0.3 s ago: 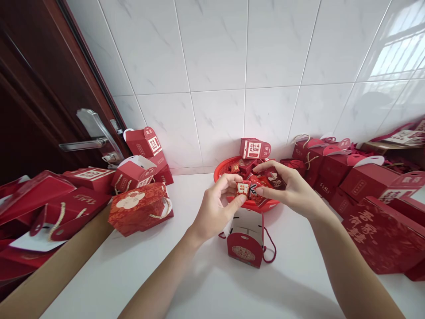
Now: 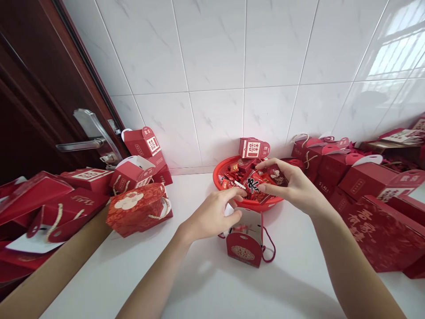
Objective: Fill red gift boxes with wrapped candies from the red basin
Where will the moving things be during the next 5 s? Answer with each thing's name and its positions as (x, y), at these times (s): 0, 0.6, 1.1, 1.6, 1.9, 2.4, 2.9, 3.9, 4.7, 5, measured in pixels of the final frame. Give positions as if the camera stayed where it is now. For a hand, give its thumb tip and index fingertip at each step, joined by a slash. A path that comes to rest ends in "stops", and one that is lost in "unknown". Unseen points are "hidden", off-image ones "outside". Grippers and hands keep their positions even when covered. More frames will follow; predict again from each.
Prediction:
bunch of red candy packets with black lettering: (256, 185) (242, 191) (229, 185) (229, 186) (242, 200) (246, 196) (249, 198) (251, 239) hidden hidden
left hand: (245, 210)/(248, 196) (241, 184)/(242, 181) (226, 176)/(224, 173) (229, 181)/(227, 176) (244, 195)/(237, 183) (247, 198)/(238, 183) (247, 212)/(236, 215) (247, 255)/(249, 227) (240, 239)/(242, 235) (236, 239)/(231, 235)
right hand: (257, 185)/(257, 172) (251, 192)/(246, 188) (242, 201)/(240, 201) (243, 201)/(242, 199) (247, 195)/(243, 183) (248, 189)/(247, 184) (252, 190)/(255, 190) (264, 227)/(243, 219) (268, 226)/(272, 230) (266, 235)/(268, 241)

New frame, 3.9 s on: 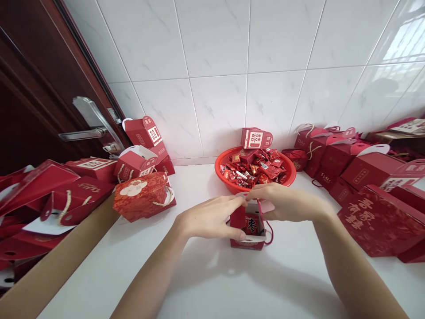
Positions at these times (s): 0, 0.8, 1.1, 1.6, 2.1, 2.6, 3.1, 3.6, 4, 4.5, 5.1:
dark red gift box with oval gold emblem: (248, 226) (246, 230) (243, 226) (240, 226) (244, 219) (260, 224) (346, 187) (312, 171) (306, 171) (304, 168) (313, 170)
left hand: (247, 238)/(250, 214) (241, 225)/(243, 221) (237, 225)/(232, 221) (236, 224)/(231, 217) (236, 202)/(238, 187) (257, 210)/(261, 179) (276, 225)/(273, 220) (279, 236)/(272, 234) stops
right hand: (264, 214)/(244, 206) (268, 213)/(272, 216) (265, 222)/(267, 227) (257, 215)/(255, 208) (254, 192)/(253, 188) (253, 198)/(267, 203) (329, 138)/(329, 149) (313, 147)/(308, 150) (295, 162)/(309, 157) (287, 165)/(311, 155) (297, 157)/(307, 146)

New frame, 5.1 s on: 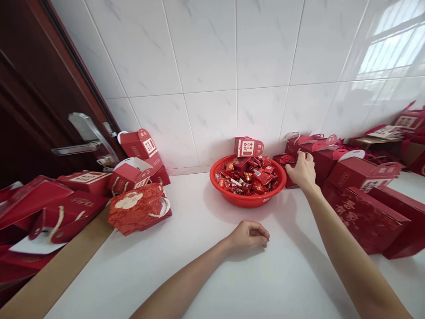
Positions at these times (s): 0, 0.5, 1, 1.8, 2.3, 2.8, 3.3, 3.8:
red gift box with cream double-happiness label: (131, 175) (131, 175) (127, 177) (253, 264) (248, 236) (249, 229) (247, 233) (241, 235)
left hand: (272, 244)/(268, 241) (150, 179)/(151, 177) (142, 176)/(144, 174) (244, 246)/(245, 253) (235, 223)/(231, 243) (246, 243)/(238, 230) (250, 248)/(242, 211) (242, 250)/(237, 210)
right hand: (286, 164)/(294, 153) (268, 165)/(267, 163) (270, 175)/(267, 172) (255, 207)/(245, 204) (257, 229)/(266, 231) (273, 228)/(258, 214) (259, 245)/(252, 225) (259, 260)/(251, 232)

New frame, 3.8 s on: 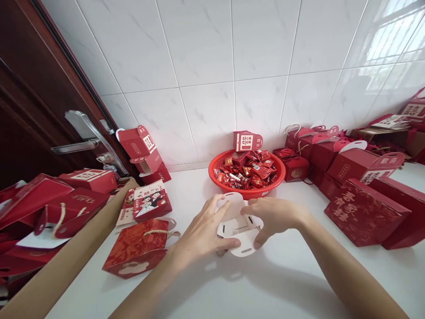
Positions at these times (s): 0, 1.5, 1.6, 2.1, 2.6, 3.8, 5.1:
bunch of red wrapped candies: hidden hidden hidden (251, 176) (255, 168) (257, 168) (253, 168)
left hand: (240, 243)/(235, 204) (236, 188)/(238, 184) (236, 182)/(241, 181) (248, 194)/(246, 186) (247, 194)/(245, 194) (249, 167)/(244, 164) (243, 168)/(240, 158)
right hand: (257, 252)/(249, 225) (261, 179)/(259, 177) (254, 187)/(254, 178) (252, 186)/(250, 179) (253, 172)/(252, 164) (251, 163)/(252, 162) (255, 158)/(251, 163)

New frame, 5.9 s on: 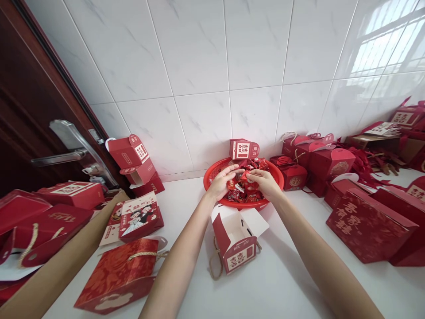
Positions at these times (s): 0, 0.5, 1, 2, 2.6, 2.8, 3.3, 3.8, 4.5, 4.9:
bunch of red wrapped candies: (250, 180) (255, 175) (258, 176) (257, 175) (257, 177) (257, 177) (258, 174) (253, 178) (249, 178) (247, 182)
dark red candy with white label: hidden hidden hidden hidden (229, 172) (230, 173) (237, 172) (228, 176) (234, 183) (234, 185)
left hand: (237, 173)/(238, 166) (237, 183)/(239, 180) (237, 191)/(239, 183) (233, 182)/(234, 183) (229, 171)/(229, 174) (228, 171)/(226, 174) (231, 177)/(233, 170) (234, 179)/(234, 179) (234, 190)/(232, 195) (233, 190)/(216, 205)
right hand: (244, 173)/(249, 176) (256, 165)/(261, 168) (260, 162)/(263, 164) (257, 164)/(259, 165) (257, 164)/(259, 165) (255, 164)/(257, 167) (256, 166)/(257, 170) (250, 170)/(250, 176) (245, 172)/(252, 180) (243, 174)/(252, 181)

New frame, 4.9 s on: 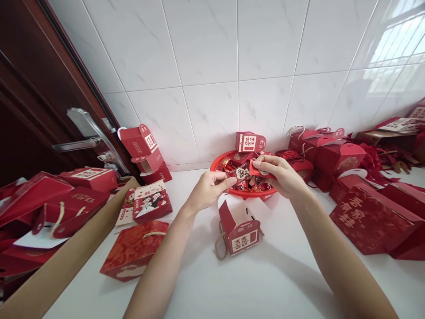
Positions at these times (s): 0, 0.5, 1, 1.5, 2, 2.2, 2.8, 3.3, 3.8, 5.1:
red gift box with cream double-happiness label: (240, 228) (240, 228) (240, 228) (240, 230) (241, 233) (242, 234) (243, 241) (237, 232) (243, 239) (241, 241)
bunch of red wrapped candies: (257, 168) (257, 167) (254, 175) (241, 198) (236, 208) (237, 209) (236, 238) stops
left hand: (241, 178)/(224, 192) (242, 181)/(223, 194) (242, 196)/(226, 208) (227, 223)/(221, 218) (226, 233)/(223, 223) (225, 233)/(224, 221) (220, 242)/(226, 227) (218, 223)/(219, 226) (230, 223)/(217, 228) (230, 223)/(212, 218)
right hand: (252, 162)/(260, 170) (252, 160)/(259, 169) (246, 170)/(253, 176) (236, 197)/(243, 199) (231, 207)/(233, 216) (232, 206)/(232, 215) (244, 208)/(248, 206) (263, 225)/(268, 217) (254, 177)/(250, 177) (235, 179)/(234, 176)

